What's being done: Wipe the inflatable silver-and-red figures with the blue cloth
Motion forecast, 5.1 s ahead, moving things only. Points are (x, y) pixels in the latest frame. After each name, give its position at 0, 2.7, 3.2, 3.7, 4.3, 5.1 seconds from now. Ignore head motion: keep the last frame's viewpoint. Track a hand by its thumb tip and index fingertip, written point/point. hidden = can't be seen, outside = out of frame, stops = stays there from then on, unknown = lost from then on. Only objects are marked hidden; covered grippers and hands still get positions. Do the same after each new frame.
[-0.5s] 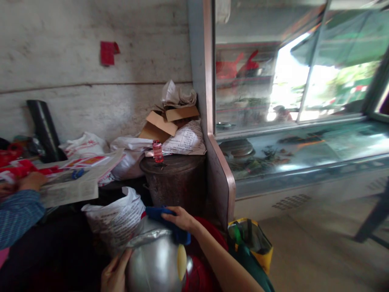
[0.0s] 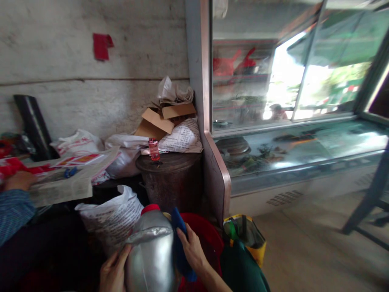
silver-and-red inflatable figure: (152, 255) hidden (163, 252) (162, 242) (160, 245) (160, 242)
blue cloth: (181, 243) (181, 234) (193, 248) (205, 262) (203, 235) (201, 227)

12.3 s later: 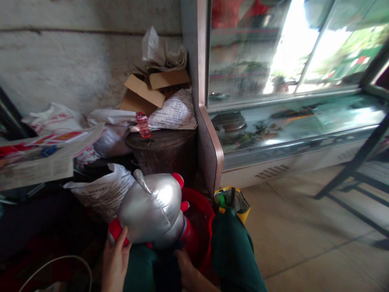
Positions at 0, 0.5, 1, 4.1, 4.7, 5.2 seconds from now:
blue cloth: hidden (190, 238) (182, 232) (167, 197) (171, 190) (179, 206)

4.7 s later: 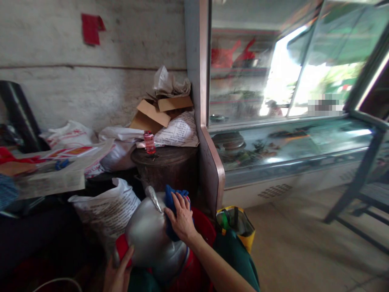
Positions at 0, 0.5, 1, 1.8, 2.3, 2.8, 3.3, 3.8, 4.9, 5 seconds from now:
silver-and-red inflatable figure: (153, 232) (154, 229) (151, 230) (166, 213) (158, 223) (157, 226) (156, 229) stops
blue cloth: (174, 207) (181, 225) (172, 237) (149, 225) (156, 254) (162, 263) (174, 269) (193, 238) (186, 245) (186, 248)
right hand: (167, 208)/(171, 193) (182, 233)/(181, 215) (171, 234)/(168, 215) (128, 244)/(127, 224) (151, 276)/(143, 259) (163, 291)/(153, 270) (180, 279)/(175, 261) (192, 226)/(191, 212) (185, 231)/(185, 219) (185, 234)/(186, 222)

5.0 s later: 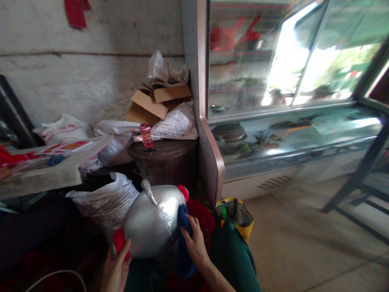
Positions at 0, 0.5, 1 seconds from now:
blue cloth: (184, 240) (189, 255) (181, 254)
right hand: (183, 227)/(184, 215) (188, 234)/(188, 229) (179, 249)/(183, 230)

